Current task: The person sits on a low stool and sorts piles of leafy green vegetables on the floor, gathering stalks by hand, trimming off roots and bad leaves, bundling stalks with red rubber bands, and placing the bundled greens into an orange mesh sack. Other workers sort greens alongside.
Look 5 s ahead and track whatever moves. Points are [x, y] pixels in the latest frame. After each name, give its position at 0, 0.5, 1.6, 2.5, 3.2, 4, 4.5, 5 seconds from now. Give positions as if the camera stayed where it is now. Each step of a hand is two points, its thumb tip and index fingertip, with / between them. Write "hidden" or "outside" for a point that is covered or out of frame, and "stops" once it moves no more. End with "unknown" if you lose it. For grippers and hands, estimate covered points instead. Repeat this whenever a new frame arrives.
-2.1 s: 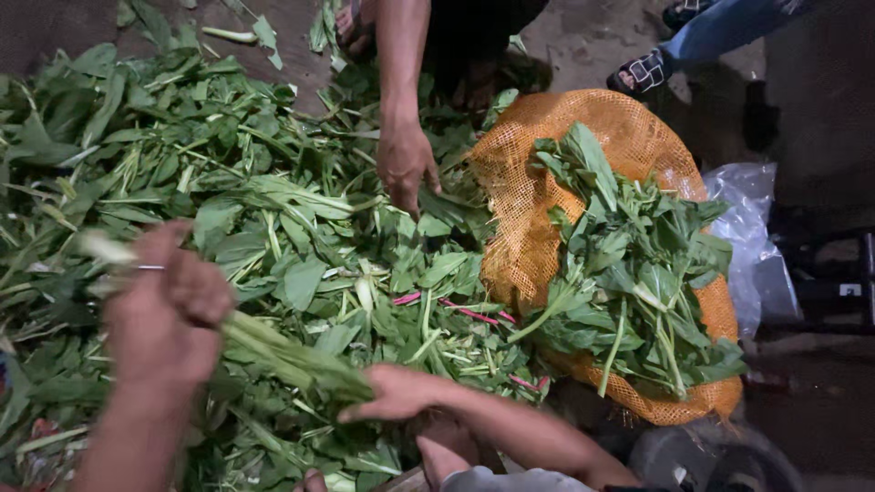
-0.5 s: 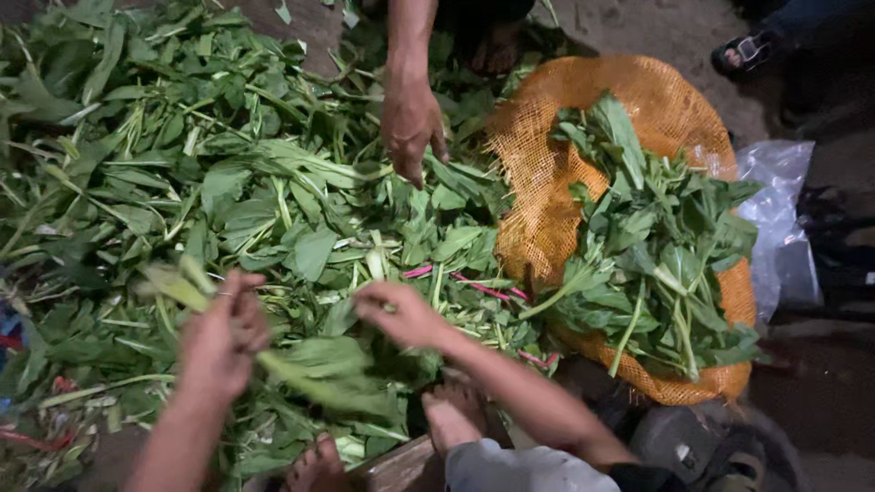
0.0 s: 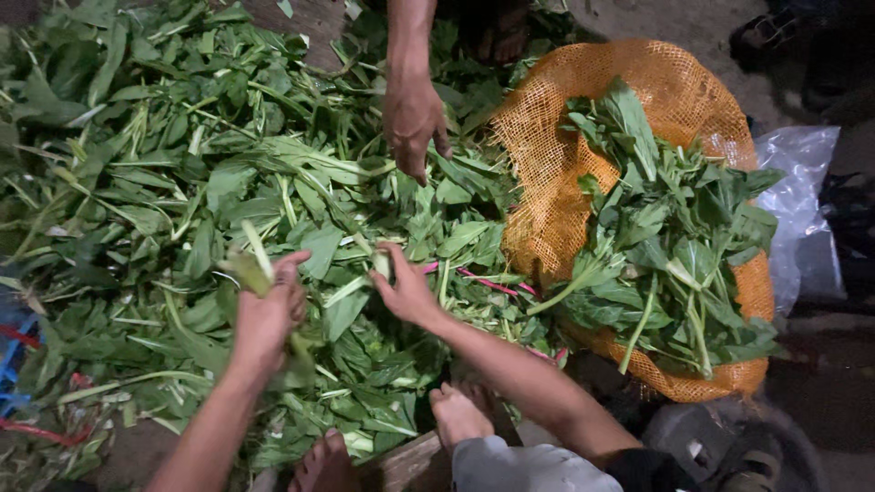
bunch of leafy greens with pale stalks: [273, 307] [231, 296] [302, 282] [220, 291] [260, 318] [290, 310] [200, 330] [205, 333]
left hand: [295, 265]/[311, 260] [223, 268]/[244, 276] [330, 264]/[336, 237] [254, 263]/[262, 249] [310, 296]/[313, 279] [327, 302]/[279, 251] [179, 281]/[180, 326] [213, 282]/[205, 308]
right hand: [371, 274]/[381, 242] [341, 316]/[341, 284] [458, 184]/[500, 141] [445, 342]/[425, 319] [434, 305]/[451, 283] [418, 267]/[413, 246] [431, 328]/[425, 295] [434, 314]/[431, 297]

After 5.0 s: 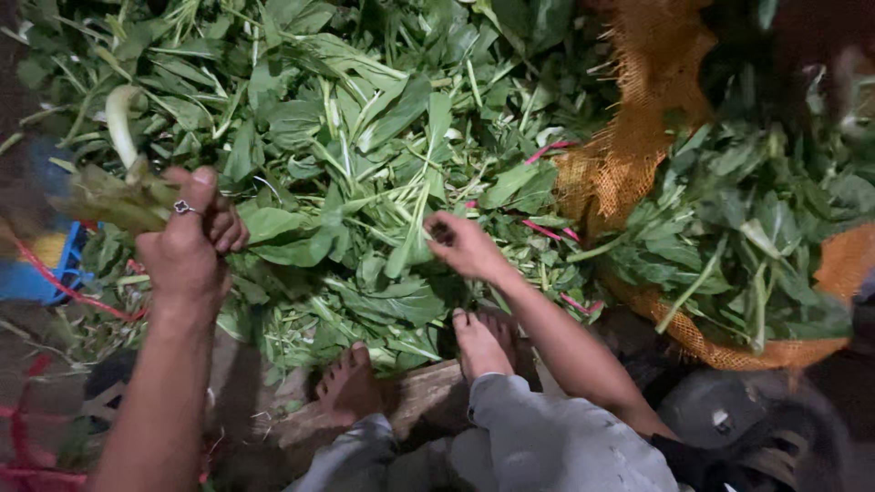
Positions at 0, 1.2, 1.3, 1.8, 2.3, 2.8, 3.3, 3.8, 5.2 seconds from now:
bunch of leafy greens with pale stalks: [198, 221] [285, 238] [294, 232] [183, 206] [154, 219] [143, 233] [242, 247] [321, 252] [279, 243]
left hand: [206, 176]/[200, 200] [356, 255]/[341, 197] [369, 256]/[351, 175] [197, 171]/[183, 160] [48, 186]/[67, 204] [88, 164]/[80, 166] [236, 192]/[241, 208] [371, 246]/[361, 210] [296, 203]/[292, 217]
right hand: [429, 246]/[428, 230] [471, 225]/[496, 206] [435, 207]/[449, 169] [394, 303]/[378, 243] [444, 210]/[426, 168] [518, 142]/[545, 96] [425, 205]/[435, 189] [420, 217]/[433, 195] [488, 247]/[491, 207]

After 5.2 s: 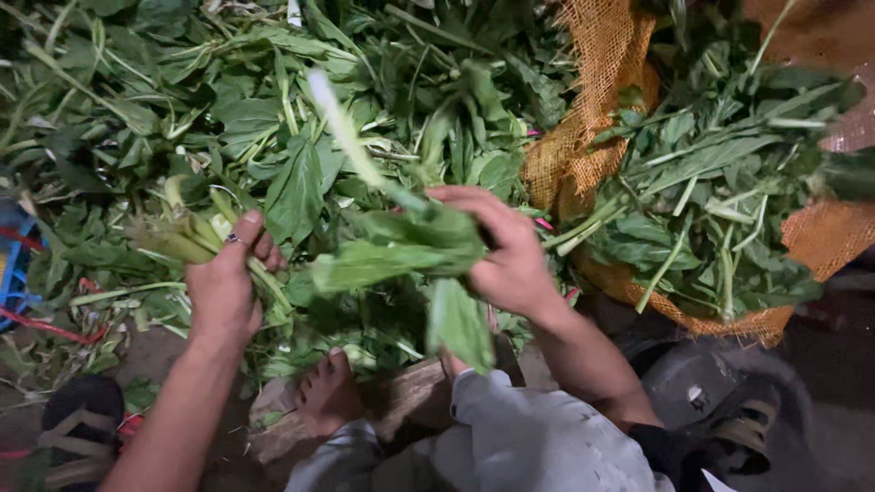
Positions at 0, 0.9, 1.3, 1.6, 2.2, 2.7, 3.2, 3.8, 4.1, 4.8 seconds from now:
bunch of leafy greens with pale stalks: [239, 260] [284, 262] [247, 271] [205, 257] [334, 206] [372, 183] [406, 214] [367, 256] [565, 202] [798, 75]
leafy stalk with a white base: [396, 205] [471, 78] [471, 78] [471, 78] [471, 78] [471, 78] [471, 78] [471, 78] [471, 78] hidden
left hand: [254, 219]/[251, 233] [311, 241]/[304, 245] [266, 245]/[261, 250] [225, 224]/[218, 231] [382, 227]/[373, 182] [422, 189]/[397, 164] [455, 254]/[449, 204] [346, 236]/[345, 227] [408, 276]/[417, 229] [383, 243]/[397, 235]
right hand: [444, 252]/[443, 214] [392, 188]/[394, 175] [392, 160]/[392, 144] [373, 255]/[361, 239] [487, 226]/[491, 203] [674, 97]/[621, 99] [446, 215]/[418, 175] [395, 324]/[377, 277] [593, 270]/[573, 210] [756, 156]/[816, 128]

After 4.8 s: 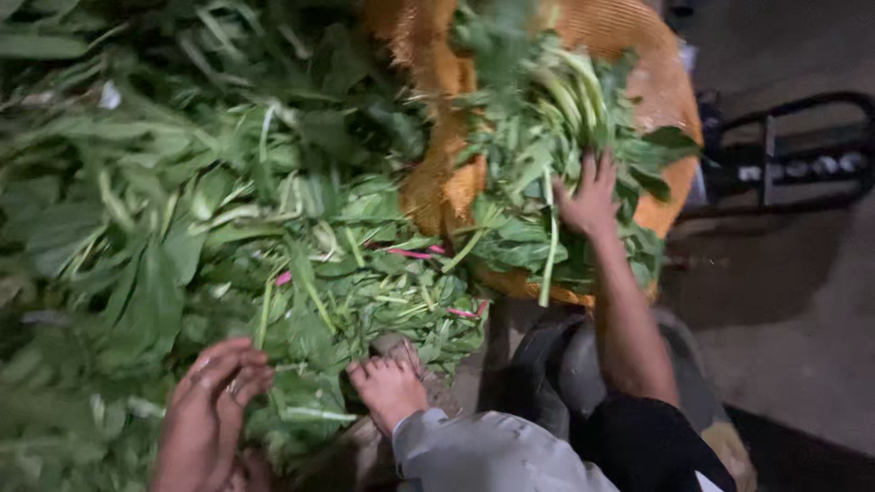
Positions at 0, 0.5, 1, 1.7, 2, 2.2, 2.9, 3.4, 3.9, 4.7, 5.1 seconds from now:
bunch of leafy greens with pale stalks: [567, 109] [606, 60] stops
small bunch of long green stalks: hidden hidden hidden hidden hidden hidden hidden hidden [127, 354] [307, 251] [285, 252]
left hand: [228, 357]/[247, 340] [322, 305]/[329, 301] [159, 195]/[27, 137] [317, 315]/[302, 254] [367, 328]/[371, 317] [258, 267]/[229, 228] [324, 406]/[312, 394] [190, 309]/[142, 317] [181, 345]/[139, 350] [257, 268]/[257, 242] [259, 271]/[244, 253]
right hand: [562, 176]/[597, 145] [538, 181]/[544, 148] [306, 258]/[275, 220] [402, 194]/[403, 167] [366, 230]/[367, 213] [326, 276]/[281, 248] [412, 321]/[396, 282] [344, 187]/[352, 150] [264, 204]/[150, 162] [441, 277]/[420, 244] [414, 239]/[417, 220]

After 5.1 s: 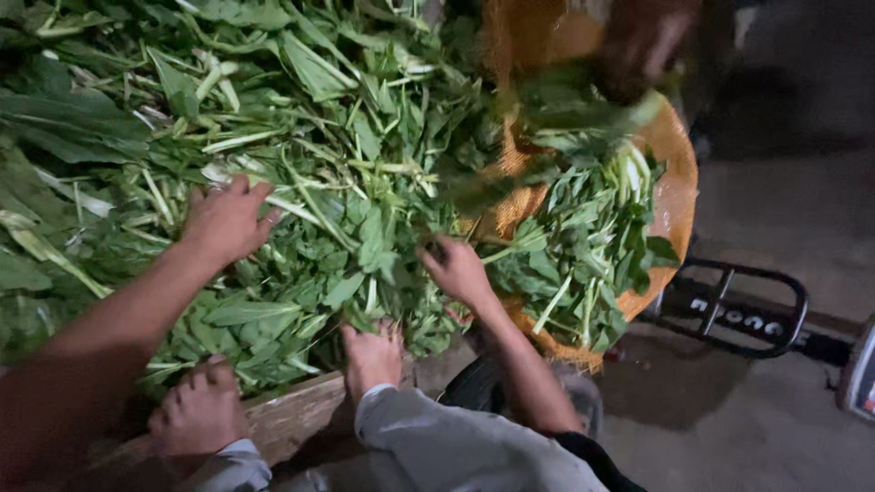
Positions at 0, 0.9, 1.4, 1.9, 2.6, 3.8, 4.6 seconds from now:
small bunch of long green stalks: [301, 212] [215, 180] [193, 176] [227, 180] outside [347, 91] [356, 133]
left hand: [272, 218]/[263, 195] [381, 328]/[372, 321] [190, 132]/[201, 130] [233, 169]/[249, 167] outside [357, 77]/[356, 114] [373, 82]/[384, 85]
right hand: [421, 256]/[428, 240] [386, 163]/[424, 116] [385, 207]/[389, 162] [336, 253]/[336, 214] [321, 253]/[318, 230] [291, 343]/[309, 297] [407, 217]/[451, 216]

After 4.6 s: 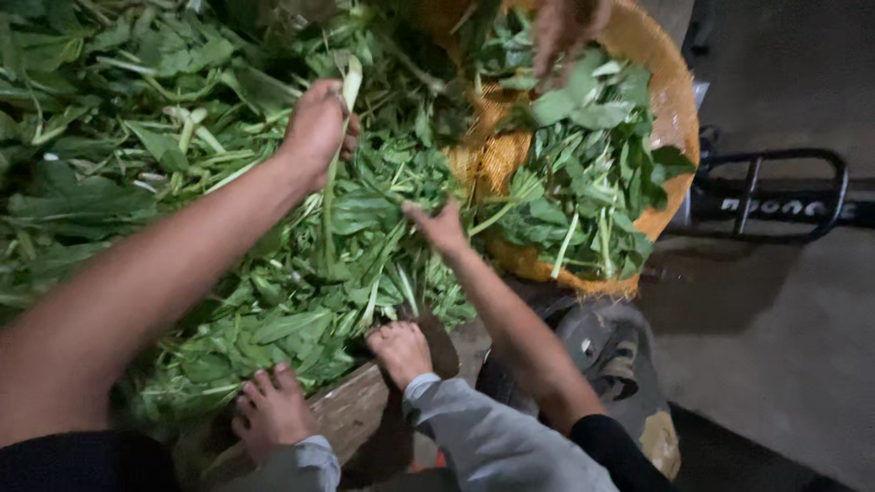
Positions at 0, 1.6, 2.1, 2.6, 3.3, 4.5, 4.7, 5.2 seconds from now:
small bunch of long green stalks: [336, 150] [238, 118] hidden hidden [328, 194] [379, 210] [329, 167] [241, 120]
left hand: [336, 102]/[347, 101] [249, 67]/[259, 69] unknown
right hand: [404, 207]/[447, 192] [393, 243]/[404, 192] [422, 219]/[434, 189] [297, 229]/[276, 190] [363, 275]/[356, 258] [389, 226]/[394, 211] [380, 227]/[380, 204] [353, 236]/[339, 217]

